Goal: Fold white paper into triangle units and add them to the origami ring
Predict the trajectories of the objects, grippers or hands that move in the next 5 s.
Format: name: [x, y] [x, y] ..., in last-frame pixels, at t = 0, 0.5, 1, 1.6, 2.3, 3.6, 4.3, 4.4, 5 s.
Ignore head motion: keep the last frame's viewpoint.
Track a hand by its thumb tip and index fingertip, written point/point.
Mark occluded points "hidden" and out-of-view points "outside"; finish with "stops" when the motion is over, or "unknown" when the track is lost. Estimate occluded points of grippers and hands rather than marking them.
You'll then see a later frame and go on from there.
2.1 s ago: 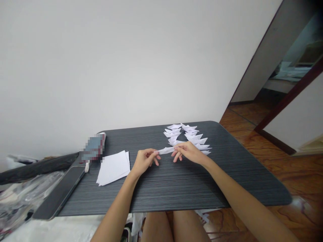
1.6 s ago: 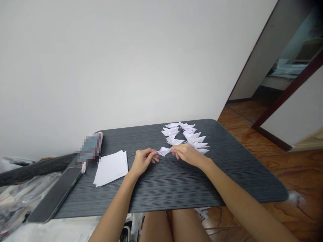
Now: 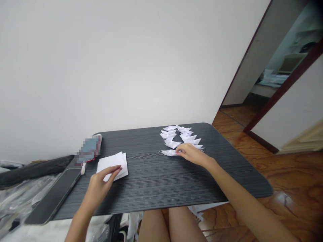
white square paper sheet: [111, 165] [111, 165] [111, 165] [110, 168] [110, 167] [110, 167] [112, 167] [115, 167] [144, 147]
left hand: [120, 172]/[121, 168] [115, 182]/[116, 170] [114, 180]/[116, 172] [111, 177]/[114, 174] [124, 169]/[125, 172] [124, 169]/[126, 171] [122, 171]/[122, 172] [112, 167]/[113, 167] [127, 137]/[127, 140]
right hand: [178, 153]/[176, 155] [180, 149]/[179, 150] [184, 150]/[183, 152] [180, 156]/[179, 159] [127, 167]/[127, 170] [124, 171]/[125, 170] [127, 170]/[127, 169] [127, 170]/[125, 167] [168, 128]/[155, 138]

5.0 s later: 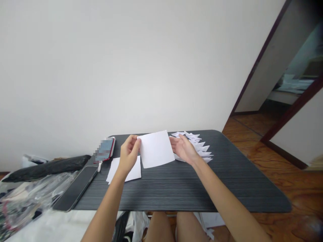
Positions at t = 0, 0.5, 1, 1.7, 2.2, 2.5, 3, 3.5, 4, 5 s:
white square paper sheet: [156, 149] [175, 139] [176, 153] [177, 156] [177, 159] [177, 160] [178, 161] [176, 158] [173, 153] [168, 152]
left hand: [141, 140]/[141, 142] [167, 138]/[167, 135] [173, 148]/[172, 146] [172, 144]/[175, 143] [175, 150]/[177, 150] [175, 150]/[176, 151] [174, 149]/[176, 151] [170, 146]/[171, 149] [165, 143]/[166, 145] [174, 153]/[181, 152]
right hand: [177, 133]/[164, 142] [182, 137]/[177, 136] [183, 145]/[175, 145] [181, 150]/[179, 150] [180, 150]/[180, 154] [180, 150]/[180, 155] [178, 150]/[178, 150] [176, 148]/[175, 151] [175, 154]/[176, 156] [175, 155]/[176, 161]

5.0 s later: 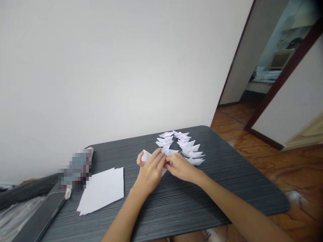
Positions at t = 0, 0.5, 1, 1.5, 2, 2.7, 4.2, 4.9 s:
white square paper sheet: [154, 161] [160, 168] [164, 170] [161, 157] [164, 163] [166, 160] [167, 161] [169, 162]
left hand: [160, 163]/[169, 160] [154, 157]/[152, 161] [163, 165]/[163, 170] [157, 154]/[157, 155] [154, 156]/[156, 156] [162, 160]/[161, 152] [164, 159]/[167, 163] [164, 160]/[164, 167]
right hand: [163, 163]/[165, 170] [167, 162]/[169, 170] [166, 163]/[168, 167] [160, 158]/[158, 161] [166, 158]/[161, 159] [164, 153]/[162, 154] [164, 154]/[163, 157] [165, 153]/[167, 161]

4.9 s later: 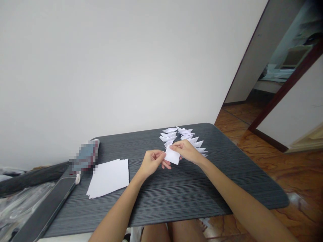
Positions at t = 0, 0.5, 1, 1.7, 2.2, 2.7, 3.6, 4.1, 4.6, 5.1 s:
white square paper sheet: [172, 155] [168, 162] [167, 157] [170, 151] [171, 154] [171, 154] [169, 151] [168, 147] stops
left hand: [168, 153]/[168, 160] [166, 153]/[164, 163] [161, 149]/[163, 157] [163, 150]/[165, 142] [167, 158]/[170, 149] [165, 156]/[169, 150] [163, 155]/[165, 150] [162, 153]/[163, 148] [160, 150]/[161, 149] [161, 150]/[162, 150]
right hand: [169, 147]/[170, 154] [167, 155]/[168, 162] [165, 152]/[165, 156] [168, 146]/[169, 152] [169, 145]/[170, 152] [169, 146]/[169, 153] [168, 147]/[167, 151] [168, 161]/[165, 148] [168, 160]/[164, 145] [168, 146]/[168, 148]

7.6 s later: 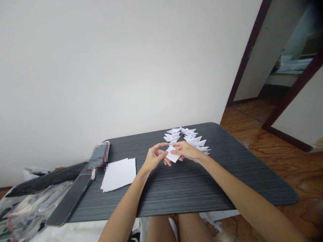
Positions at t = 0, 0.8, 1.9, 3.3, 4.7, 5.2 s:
white square paper sheet: [173, 154] [171, 150] [173, 155] [171, 156] [163, 145] [169, 145]
left hand: [168, 152]/[169, 145] [166, 152]/[169, 155] [170, 154]/[170, 161] [170, 156]/[170, 165] [162, 147]/[164, 147] [169, 151]/[167, 153]
right hand: [170, 152]/[168, 152] [170, 153]/[168, 149] [176, 154]/[169, 157] [170, 154]/[170, 157] [173, 144]/[169, 145] [170, 150]/[165, 141]

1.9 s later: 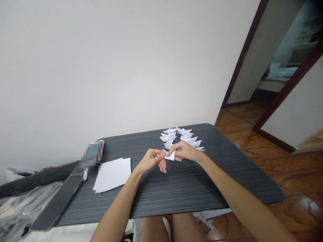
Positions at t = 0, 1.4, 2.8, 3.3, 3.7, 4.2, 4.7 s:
white square paper sheet: [170, 155] [168, 156] [160, 145] [166, 145] stops
left hand: [167, 154]/[166, 161] [167, 156]/[166, 165] [158, 147]/[161, 146] [166, 151]/[164, 152] [165, 150]/[164, 150] stops
right hand: [173, 154]/[166, 157] [166, 154]/[167, 157] [170, 144]/[166, 144] [167, 150]/[162, 141] [165, 148]/[164, 146] stops

